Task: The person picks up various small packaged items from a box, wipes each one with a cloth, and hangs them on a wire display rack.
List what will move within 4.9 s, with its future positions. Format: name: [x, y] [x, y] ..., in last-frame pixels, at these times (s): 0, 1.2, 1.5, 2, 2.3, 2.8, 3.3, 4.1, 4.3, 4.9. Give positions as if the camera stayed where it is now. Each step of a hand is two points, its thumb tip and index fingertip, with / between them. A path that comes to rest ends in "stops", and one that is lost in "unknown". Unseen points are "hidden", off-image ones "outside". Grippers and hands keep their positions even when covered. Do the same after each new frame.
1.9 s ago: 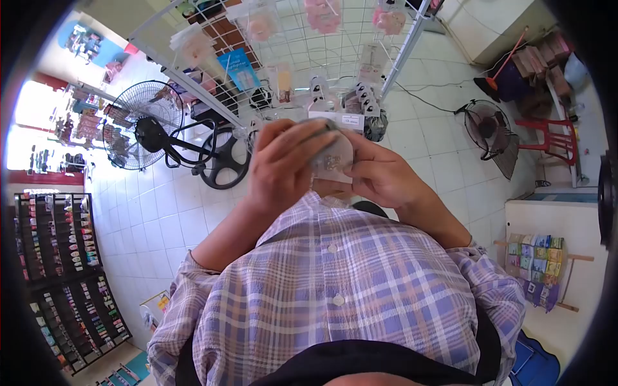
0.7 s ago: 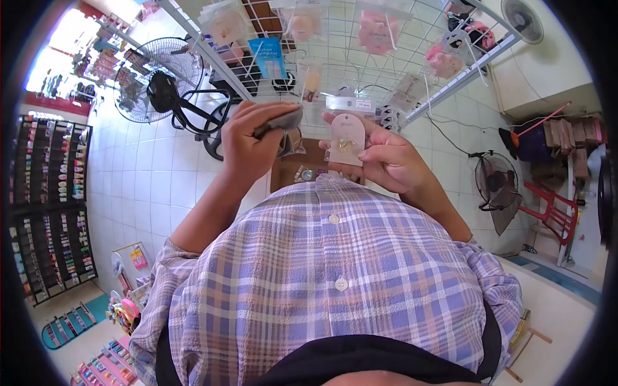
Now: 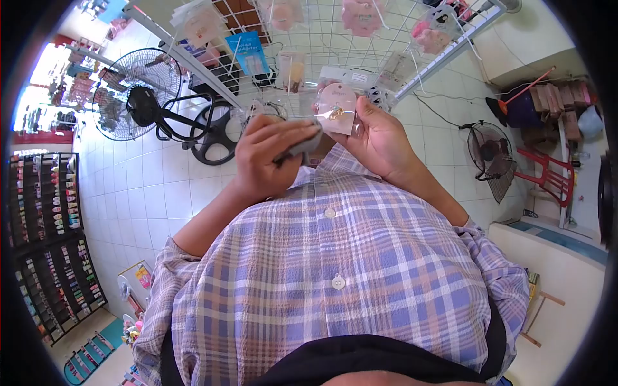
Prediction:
gray cloth: [301, 145] [241, 138] [217, 136] [216, 69] [214, 48] [242, 12] [227, 25] [279, 213] [287, 237] [339, 195]
pink jewelry card packet: [338, 104] [305, 111] [226, 130] [219, 51] [225, 46] [252, 2] [247, 11] hidden hidden hidden
left hand: [297, 152]/[315, 129] [233, 126]/[244, 109] [221, 110]/[233, 102] [223, 39]/[225, 41] [232, 32]/[233, 33] [256, 2]/[247, 4] [239, 17]/[233, 18] [275, 241]/[268, 245] [294, 236]/[286, 240] [345, 187]/[340, 185]
right hand: [366, 95]/[333, 93] [341, 96]/[311, 91] [275, 101]/[252, 102] [250, 47]/[254, 17] [261, 41]/[266, 13] [279, 9]/outside [281, 21]/[284, 6] [398, 251]/[404, 255] [397, 215]/[398, 219] [357, 186]/[357, 183]

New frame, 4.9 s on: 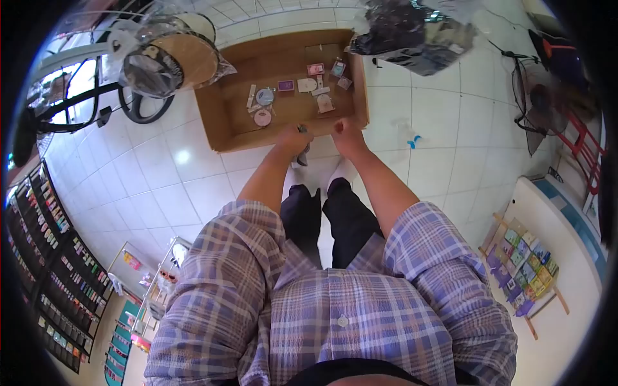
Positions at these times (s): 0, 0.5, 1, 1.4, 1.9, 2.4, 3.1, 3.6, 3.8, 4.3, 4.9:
gray cloth: [302, 150] [316, 129] [317, 130] [275, 189] hidden hidden hidden hidden hidden hidden hidden
pink jewelry card packet: [324, 101] [324, 100] [327, 96] [326, 149] hidden hidden hidden hidden hidden hidden hidden
left hand: [312, 137]/[304, 131] [324, 110]/[322, 113] [320, 108]/[324, 106] [249, 159]/[268, 157] unknown
right hand: [334, 131]/[335, 126] [326, 113]/[334, 98] [321, 106]/[324, 104] [330, 150]/[320, 128] outside unknown

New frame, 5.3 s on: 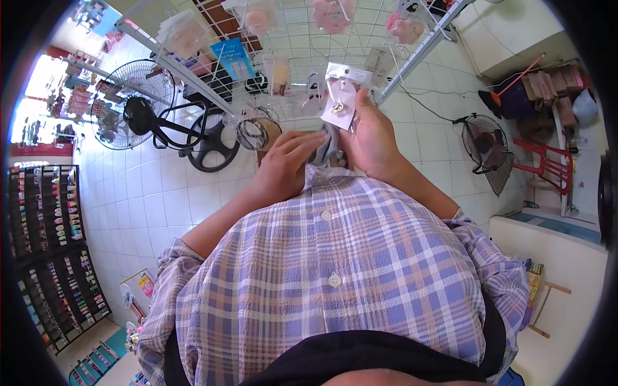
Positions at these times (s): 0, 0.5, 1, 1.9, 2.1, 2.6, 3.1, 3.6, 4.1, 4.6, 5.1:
gray cloth: [327, 145] [345, 117] [274, 129] [306, 129] [308, 130] [299, 116] [282, 132] [299, 146] [285, 146] [248, 77] [241, 65]
pink jewelry card packet: [343, 96] [332, 96] [343, 102] [311, 143] [309, 148] [307, 139] [324, 131] [315, 120] [303, 119] [260, 52] [251, 45]
left hand: [300, 153]/[316, 129] [324, 137]/[343, 111] [271, 124]/[278, 118] [289, 146]/[304, 126] [293, 152]/[308, 128] [287, 140]/[298, 114] [277, 148]/[286, 127] [285, 159]/[296, 145] [294, 126]/[289, 114] [242, 55]/[233, 48] [234, 48]/[226, 33]
right hand: [361, 90]/[330, 87] [377, 87]/[321, 92] [351, 85]/[335, 81] [336, 96]/[286, 101] [331, 100]/[284, 105] [324, 110]/[289, 116] [347, 104]/[311, 100] [339, 94]/[299, 89] [329, 99]/[301, 88] [274, 51]/[271, 32] [264, 45]/[262, 24]

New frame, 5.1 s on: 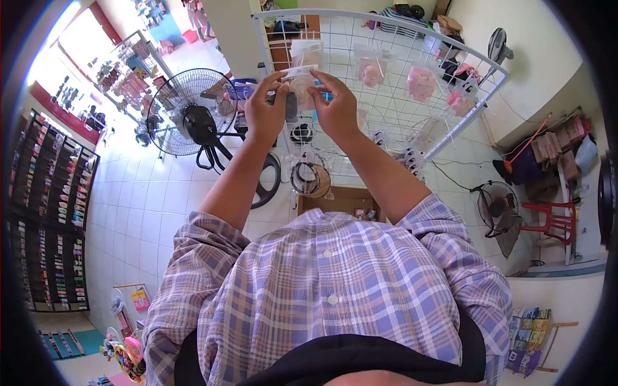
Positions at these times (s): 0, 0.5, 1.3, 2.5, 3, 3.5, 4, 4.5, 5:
gray cloth: [289, 104] [298, 89] [299, 86] [291, 81] [301, 83] [294, 86] [300, 100] [298, 97] [296, 94]
pink jewelry card packet: [300, 88] [311, 71] [309, 67] [309, 75] [322, 78] [319, 77] [318, 83] stops
left hand: [286, 87]/[282, 72] [298, 74]/[301, 68] [297, 67]/[286, 59] [292, 58]/[291, 56] [302, 61]/[302, 57] [294, 62]/[293, 62] [300, 82]/[298, 79] [298, 79]/[297, 77] [297, 75]/[295, 72]
right hand: [312, 90]/[313, 71] [326, 74]/[322, 62] [317, 75]/[329, 57] [320, 70]/[320, 63] [342, 68]/[331, 61] [336, 75]/[341, 64] [333, 78]/[337, 73] [332, 78]/[335, 74] [336, 81]/[338, 78]

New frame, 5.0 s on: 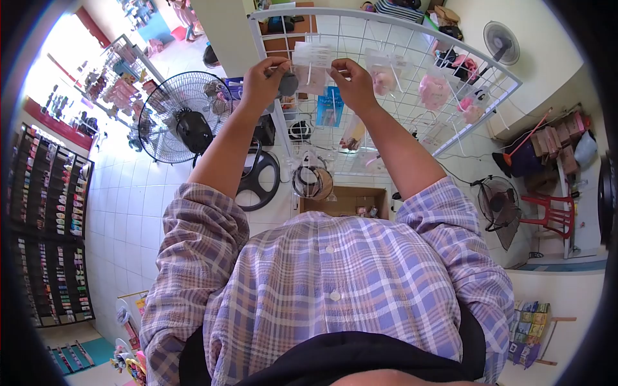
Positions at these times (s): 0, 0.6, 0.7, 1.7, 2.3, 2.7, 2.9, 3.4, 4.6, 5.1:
gray cloth: [288, 85] [286, 82] [290, 83] [271, 113] [323, 254] [353, 272] [353, 264] [351, 249] [357, 262] [376, 284]
pink jewelry card packet: hidden hidden hidden hidden [362, 216] [362, 216] [362, 216] [362, 216] [366, 242] [394, 266]
left hand: [288, 65]/[286, 62] [289, 64]/[287, 61] [292, 65]/[291, 62] [263, 87]/[257, 89] [316, 232]/[312, 234] [360, 252]/[356, 254] [352, 249]/[347, 250] [347, 237]/[344, 229] [365, 257]/[360, 248] [385, 269]/[380, 272]
right hand: [330, 70]/[332, 67] [326, 66]/[329, 63] [329, 66]/[331, 65] [344, 105]/[352, 97] [411, 234]/[413, 234] [391, 254]/[393, 255] [375, 255]/[374, 258] [359, 234]/[363, 232] [382, 239]/[364, 243] [413, 238]/[378, 253]

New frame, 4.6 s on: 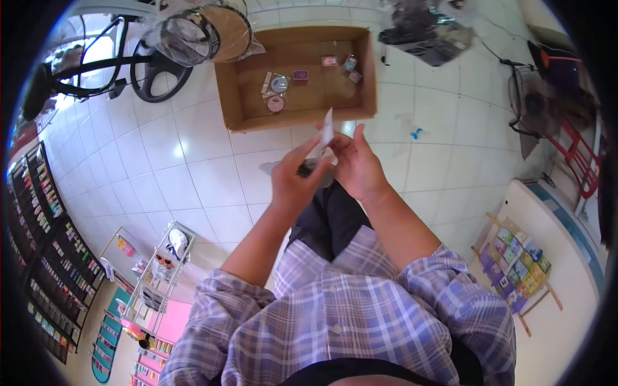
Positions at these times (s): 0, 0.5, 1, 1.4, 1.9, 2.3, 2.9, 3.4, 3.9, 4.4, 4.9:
gray cloth: [311, 171] [315, 310] [188, 361] hidden hidden hidden hidden hidden hidden hidden outside
pink jewelry card packet: [326, 133] [366, 293] [462, 297] hidden hidden hidden hidden hidden hidden outside outside
left hand: [327, 161]/[316, 142] [336, 298]/[330, 281] [65, 342]/[129, 321] unknown
right hand: [361, 127]/[324, 132] [454, 281]/[301, 296] unknown

